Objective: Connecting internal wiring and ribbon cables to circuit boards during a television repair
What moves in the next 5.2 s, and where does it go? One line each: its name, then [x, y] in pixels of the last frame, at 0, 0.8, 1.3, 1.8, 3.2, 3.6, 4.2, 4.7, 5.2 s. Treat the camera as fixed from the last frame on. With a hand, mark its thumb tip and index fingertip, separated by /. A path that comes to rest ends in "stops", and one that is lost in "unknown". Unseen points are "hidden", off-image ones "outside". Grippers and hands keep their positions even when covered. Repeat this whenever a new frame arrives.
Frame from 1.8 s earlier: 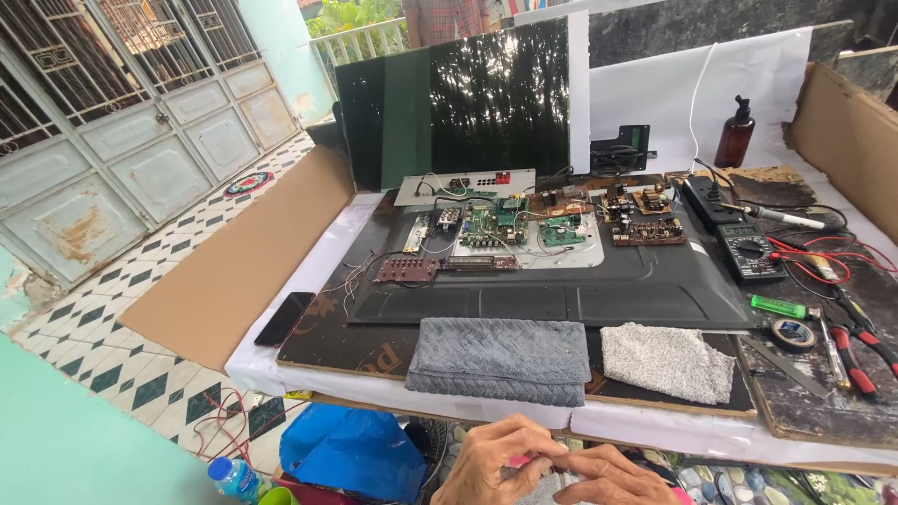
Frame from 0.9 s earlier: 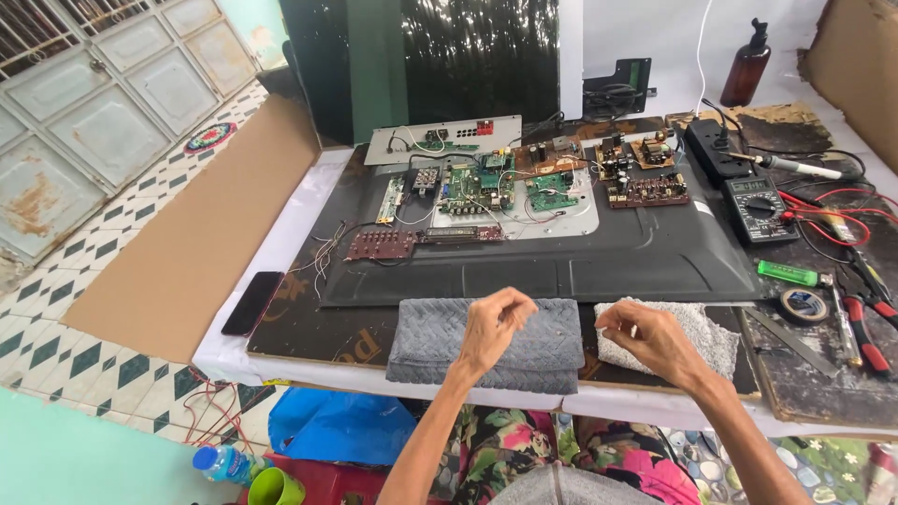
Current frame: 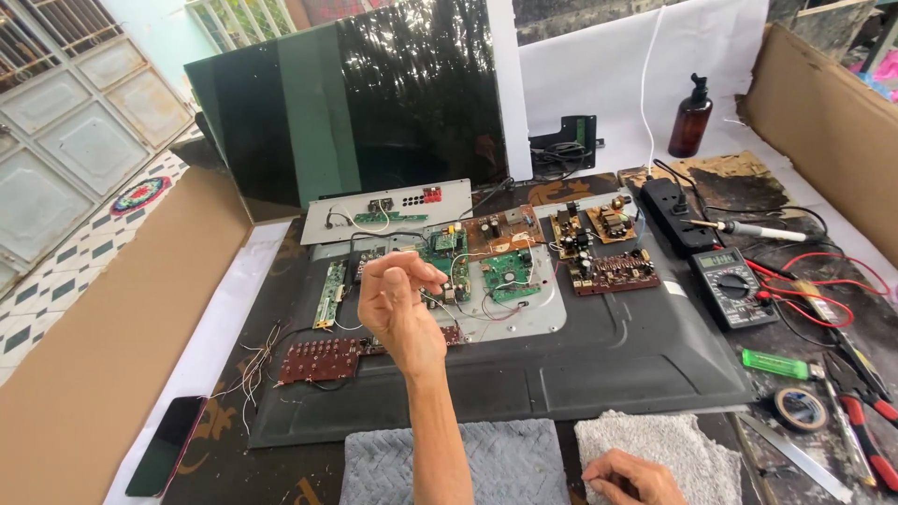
thin red wire: [470, 297] [476, 236] [510, 250] [520, 252] [537, 270] [539, 268] stops
left hand: [394, 274]/[415, 264] [426, 245]/[447, 241] [479, 254]/[485, 252] [506, 265]/[505, 259] [540, 269]/[529, 269] [541, 267]/[529, 269] [546, 267]/[535, 270] stops

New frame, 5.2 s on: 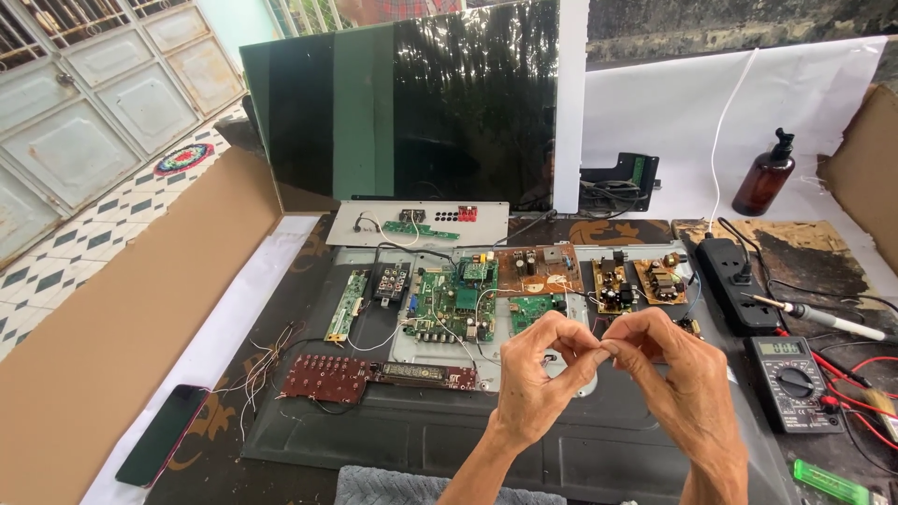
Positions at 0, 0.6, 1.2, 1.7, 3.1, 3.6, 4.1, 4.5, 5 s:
thin red wire: [602, 344] [602, 345] [591, 324] [594, 322] [588, 339] stops
left hand: [607, 350]/[597, 350] [611, 357]/[600, 356] [526, 318]/[523, 315] [543, 334]/[530, 329] [596, 353]/[587, 354] stops
right hand: [606, 346]/[612, 346] [610, 346]/[610, 345] [618, 322]/[618, 314] [613, 319]/[611, 314] [594, 342]/[596, 344] stops

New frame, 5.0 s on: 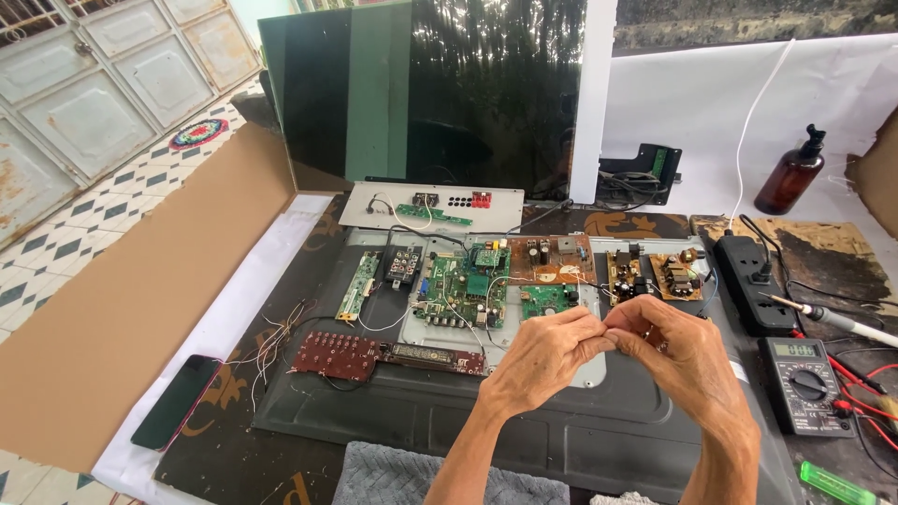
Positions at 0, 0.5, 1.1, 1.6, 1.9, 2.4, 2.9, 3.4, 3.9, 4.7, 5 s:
thin red wire: [606, 330] [606, 330] [604, 331] [605, 333] [604, 331] [605, 331] [604, 326] [610, 319] [612, 315] [621, 298] [622, 308]
left hand: [609, 341]/[598, 345] [610, 341]/[597, 346] [610, 342]/[600, 345] [608, 342]/[598, 345] [608, 341]/[597, 345] [609, 339]/[600, 341] [607, 337]/[602, 336] [539, 308]/[537, 312] [554, 336]/[548, 325] [563, 306]/[567, 307] [568, 315]/[570, 313]
right hand: [611, 333]/[610, 333] [612, 333]/[611, 334] [610, 332]/[610, 333] [612, 332]/[610, 334] [610, 332]/[609, 332] [610, 330]/[609, 331] [607, 328]/[608, 330] [630, 314]/[631, 306] [650, 303]/[654, 300] [664, 302]/[667, 295] [677, 307]/[680, 302]

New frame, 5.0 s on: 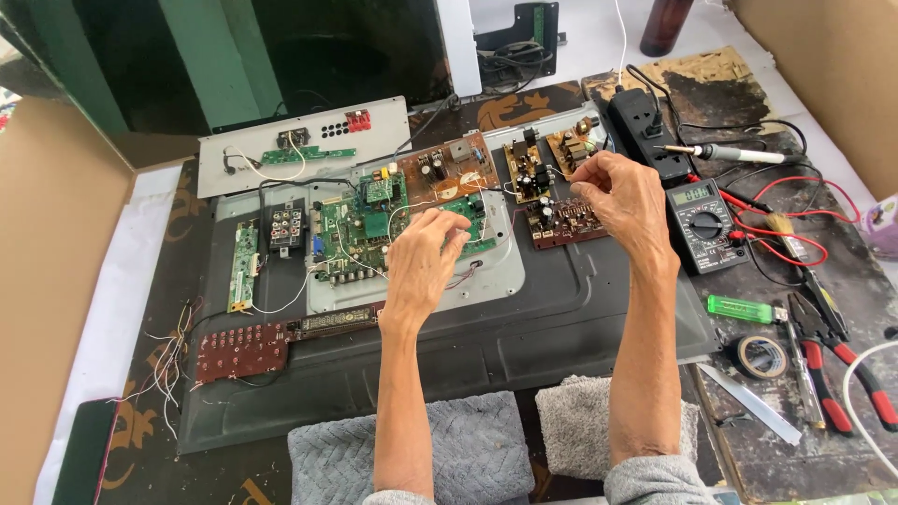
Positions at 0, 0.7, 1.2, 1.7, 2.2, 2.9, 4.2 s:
thin red wire: [519, 208] [525, 210] [492, 239] [487, 243] [486, 260] [530, 202] [464, 204]
left hand: [465, 234]/[468, 231] [485, 259]/[478, 258] [491, 249]/[484, 251] [457, 234]/[469, 236] [436, 251]/[446, 249] [446, 234]/[458, 230] [434, 213]/[426, 214]
right hand: [574, 189]/[576, 183] [568, 192]/[569, 186] [500, 241]/[492, 225] [506, 257]/[512, 258] [526, 260]/[524, 259] [606, 170]/[605, 172] [487, 228]/[490, 225]

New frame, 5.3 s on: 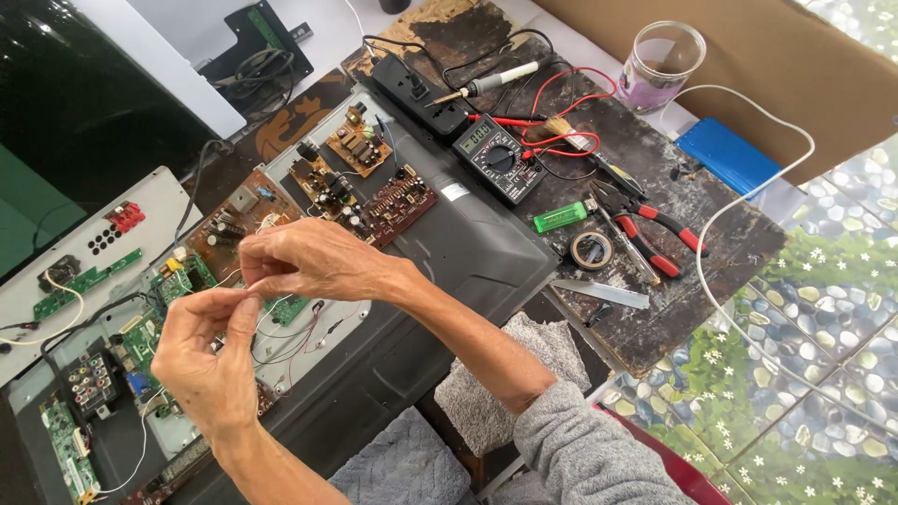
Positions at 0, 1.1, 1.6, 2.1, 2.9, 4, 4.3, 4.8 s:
thin red wire: [251, 289] [216, 295] [215, 297] [223, 289] [254, 250] [252, 255] [252, 252] [261, 236]
left hand: [256, 291]/[239, 293] [225, 294]/[205, 304] [225, 296]/[207, 308] [184, 306]/[184, 318] [148, 323]/[164, 328] [160, 321]/[174, 327] [164, 319]/[177, 326] [185, 320]/[190, 316]
right hand: [255, 290]/[265, 285] [228, 288]/[241, 297] [224, 291]/[244, 303] [254, 279]/[252, 278] [360, 215]/[354, 205] [352, 237]/[337, 219] [345, 229]/[331, 214] [343, 166]/[340, 171]

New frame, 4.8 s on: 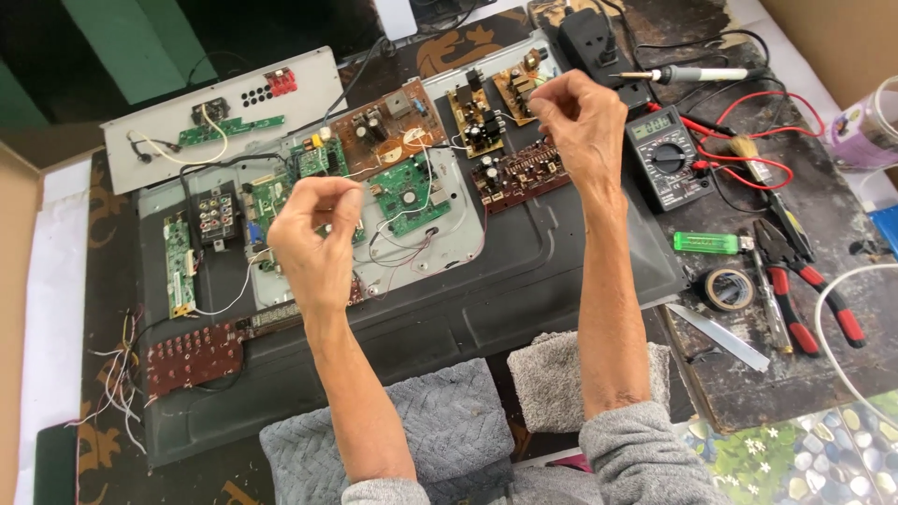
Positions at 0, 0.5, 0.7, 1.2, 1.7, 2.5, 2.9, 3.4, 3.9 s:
thin red wire: [442, 140] [478, 222] [480, 234] [479, 230] [413, 244] [396, 262] [395, 258] [400, 254] [397, 249]
left hand: [355, 191]/[361, 189] [374, 205]/[374, 214] [392, 224]/[385, 232] [376, 221]/[375, 229] [368, 220]/[369, 228] [367, 217]/[370, 225] [358, 219]/[374, 217] [370, 232]/[382, 218] [372, 224]/[381, 214]
right hand: [536, 102]/[532, 106] [442, 185]/[439, 183] [452, 167]/[447, 164] [446, 178]/[438, 172] [431, 212]/[430, 203] [392, 222]/[397, 224] [403, 212]/[401, 210] [389, 203]/[383, 204] [374, 194]/[375, 198]

